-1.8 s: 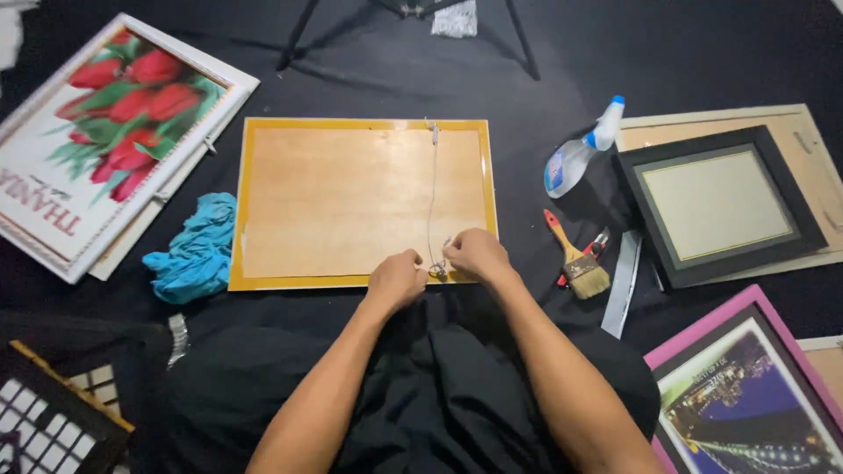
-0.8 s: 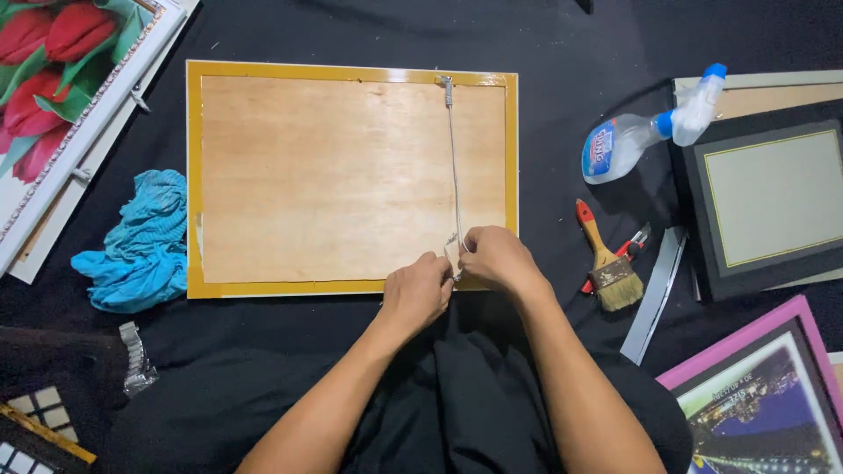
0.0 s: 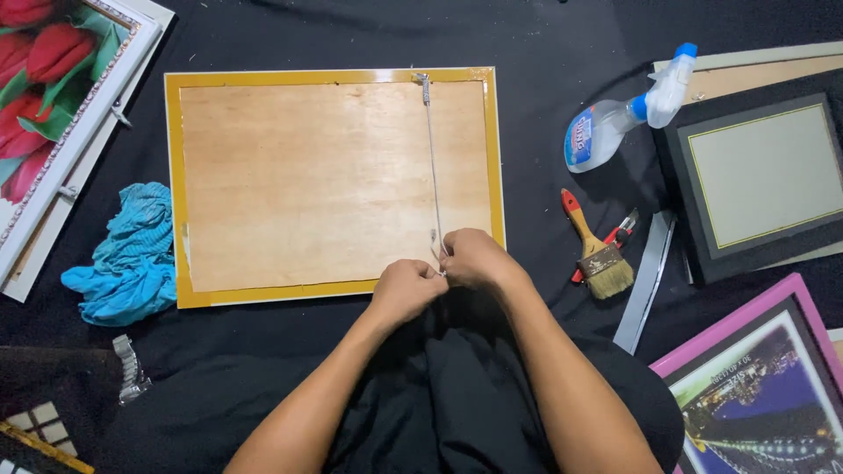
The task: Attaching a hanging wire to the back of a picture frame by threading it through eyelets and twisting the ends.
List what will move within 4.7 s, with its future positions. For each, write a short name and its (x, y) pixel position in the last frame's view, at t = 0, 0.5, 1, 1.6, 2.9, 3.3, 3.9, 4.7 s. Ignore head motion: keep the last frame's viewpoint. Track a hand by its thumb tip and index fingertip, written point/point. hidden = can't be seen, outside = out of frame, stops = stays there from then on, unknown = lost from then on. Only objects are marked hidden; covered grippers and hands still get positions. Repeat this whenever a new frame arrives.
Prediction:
left hand: (443, 285)/(432, 291) (430, 247)/(419, 228) (439, 268)/(437, 267) (445, 272)/(435, 282) (443, 276)/(434, 278) (441, 271)/(431, 275) (434, 262)/(427, 257) (439, 273)/(437, 274)
right hand: (446, 261)/(451, 267) (457, 251)/(460, 253) (453, 241)/(458, 248) (446, 237)/(457, 249) (442, 241)/(456, 255) (444, 238)/(457, 251) (444, 234)/(458, 246) (442, 247)/(454, 253)

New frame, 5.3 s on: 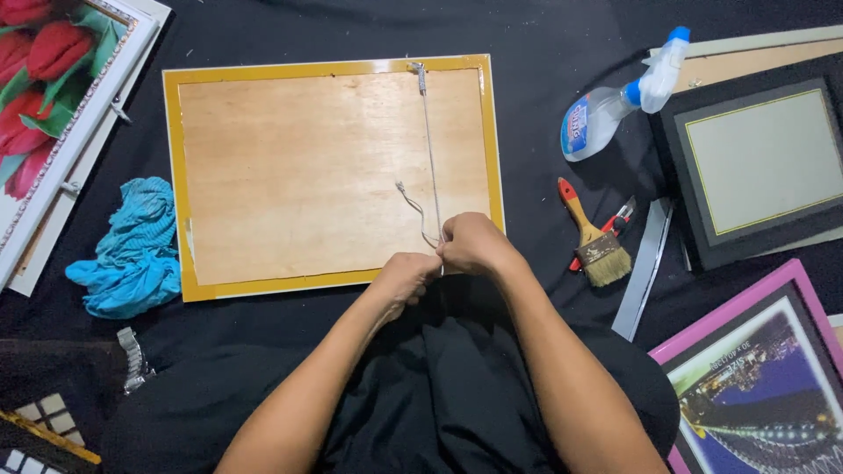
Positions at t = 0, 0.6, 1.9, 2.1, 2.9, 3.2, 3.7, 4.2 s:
left hand: (448, 256)/(438, 274) (407, 232)/(400, 215) (404, 226)/(402, 231) (438, 253)/(431, 257) (443, 260)/(435, 259) (437, 263)/(428, 264) (319, 179)/(322, 168) (438, 266)/(435, 264)
right hand: (448, 248)/(451, 254) (448, 240)/(454, 244) (448, 231)/(454, 234) (448, 232)/(453, 234) (447, 235)/(449, 237) (451, 235)/(452, 237) (449, 225)/(455, 233) (443, 225)/(444, 233)

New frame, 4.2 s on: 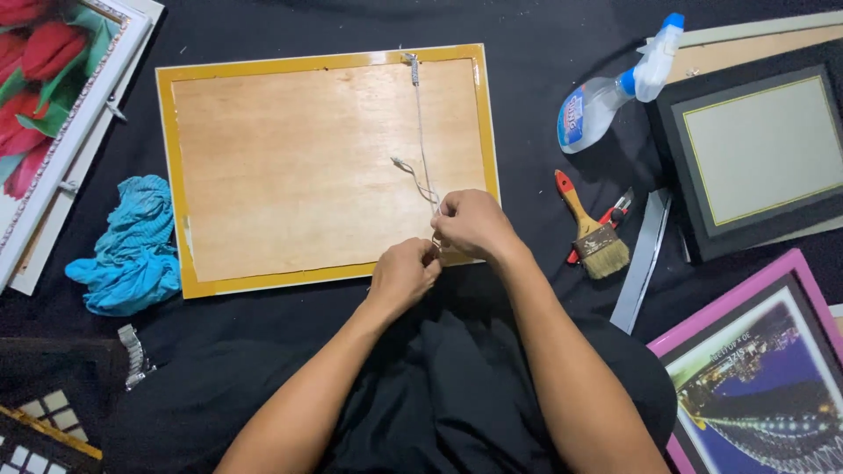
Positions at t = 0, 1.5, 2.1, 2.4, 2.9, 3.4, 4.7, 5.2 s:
yellow-edged picture frame with wooden backing: (329, 170) (336, 181) (329, 235) (327, 251) (319, 234) stops
gray hanging wire: (429, 188) (460, 247) (460, 247) (460, 247) (429, 214) (425, 201) (431, 201) (424, 201)
left hand: (438, 264)/(436, 262) (196, 206)/(166, 207) (195, 247)/(133, 254) (219, 222)/(153, 203) (399, 175)/(385, 163) (398, 147)/(391, 146) (404, 156)/(391, 143) (392, 147)/(389, 144)
right hand: (443, 222)/(443, 231) (480, 211)/(481, 205) (473, 244)/(485, 236) (465, 249)/(475, 237) (429, 223)/(433, 211) (413, 214)/(423, 209) stops

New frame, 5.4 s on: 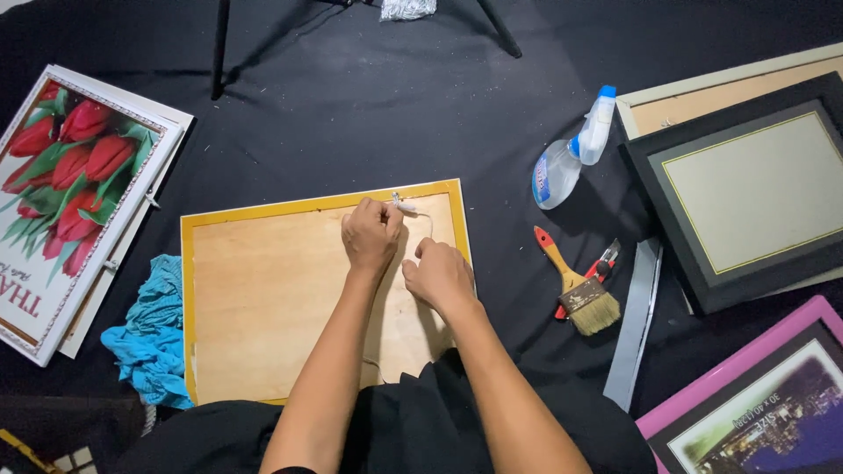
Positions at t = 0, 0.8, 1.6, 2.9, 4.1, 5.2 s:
gray hanging wire: (424, 242) (411, 255) (408, 257) (409, 259) (409, 257) (401, 255)
left hand: (393, 209)/(388, 218) (392, 214)/(384, 203) (383, 201)/(385, 198) (392, 210)/(389, 207) (397, 203)/(380, 190) (375, 203)/(381, 198)

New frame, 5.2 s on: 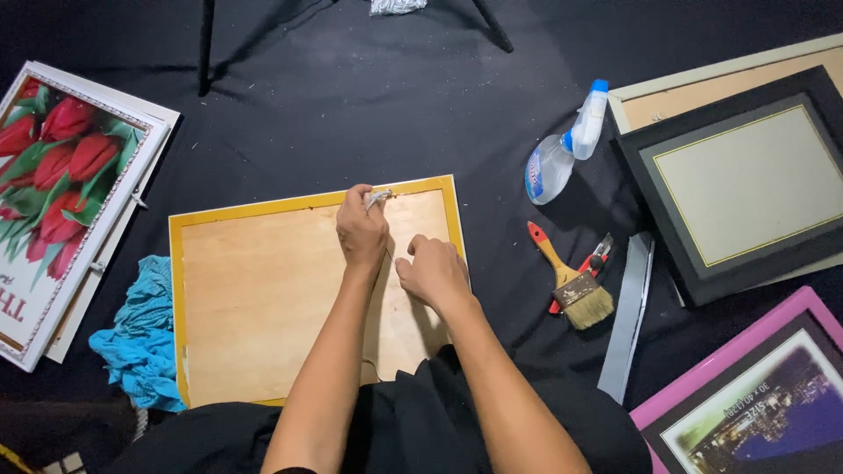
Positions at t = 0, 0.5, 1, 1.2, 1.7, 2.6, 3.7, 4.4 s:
gray hanging wire: (394, 250) (400, 251) (422, 248) (412, 247) (408, 241) (406, 244) (409, 244) (408, 261)
left hand: (367, 197)/(373, 193) (377, 232)/(385, 229) (402, 267)/(409, 264) (387, 231)/(389, 212) (388, 227)/(394, 192) (390, 206)/(394, 200) (412, 219)/(381, 195) (415, 215)/(400, 176)
right hand: (402, 263)/(414, 254) (406, 249)/(410, 244) (425, 235)/(423, 240) (415, 252)/(416, 257) stops

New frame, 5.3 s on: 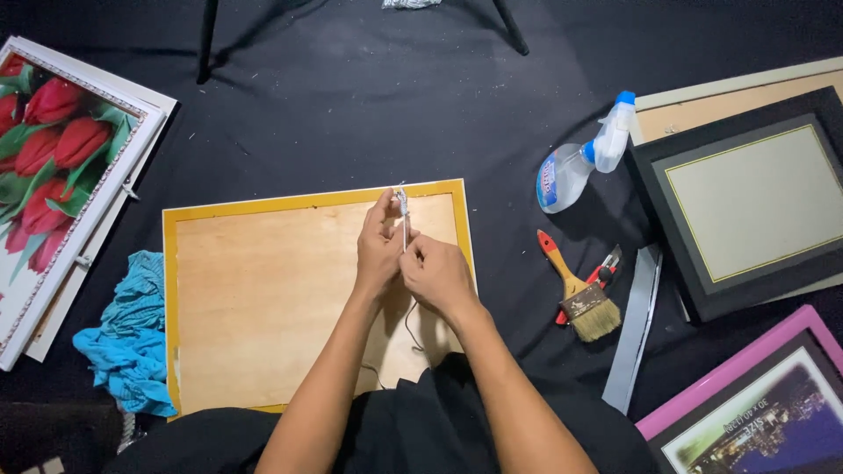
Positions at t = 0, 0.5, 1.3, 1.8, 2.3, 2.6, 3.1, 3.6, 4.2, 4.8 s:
left hand: (411, 224)/(393, 190) (408, 224)/(404, 209) (401, 219)/(403, 211) (400, 204)/(405, 198) (370, 203)/(371, 199) (387, 206)/(391, 200) (384, 203)/(386, 202) (394, 213)/(394, 222) (394, 219)/(403, 215) (389, 203)/(397, 214)
right hand: (410, 255)/(409, 266) (411, 264)/(418, 276) (410, 272)/(410, 281) (416, 275)/(414, 277) (417, 276)/(415, 272) (416, 276)/(414, 274) (419, 278)/(418, 278) (420, 277)/(418, 278) (401, 279)/(401, 291) (399, 268)/(406, 285)

